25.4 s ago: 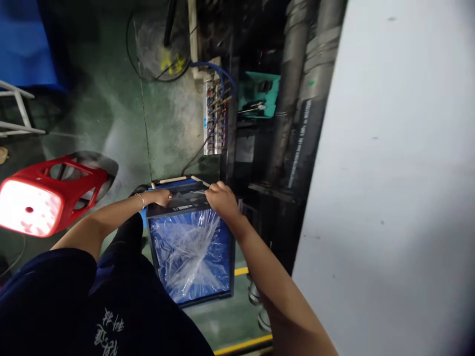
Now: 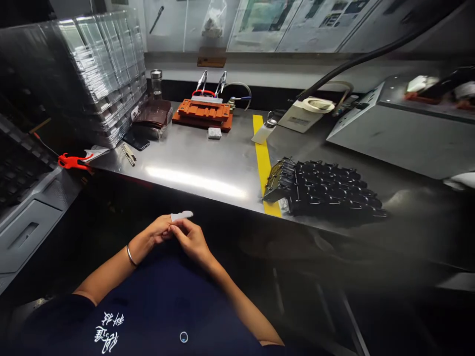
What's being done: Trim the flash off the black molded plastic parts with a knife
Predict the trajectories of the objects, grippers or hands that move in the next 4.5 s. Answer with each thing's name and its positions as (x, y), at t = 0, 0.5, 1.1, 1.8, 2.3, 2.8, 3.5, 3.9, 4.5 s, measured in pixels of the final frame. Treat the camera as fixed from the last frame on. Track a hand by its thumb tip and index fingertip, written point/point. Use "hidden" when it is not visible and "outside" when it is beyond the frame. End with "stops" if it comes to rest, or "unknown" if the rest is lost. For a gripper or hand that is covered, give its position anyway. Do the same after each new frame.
black molded plastic part: hidden hidden hidden hidden hidden hidden (209, 174) (198, 170) (195, 163)
small folded white cloth: (215, 133) (215, 133) (215, 133) (215, 133) (215, 133) (215, 133) (215, 133) (215, 133) (220, 141)
right hand: (172, 225)/(171, 224) (193, 211)/(192, 216) (231, 180)/(233, 180) (183, 190)/(181, 195) (193, 191)/(194, 200) (180, 214)/(186, 223) (234, 187)/(226, 174) (227, 144)/(228, 138) (219, 147)/(222, 141)

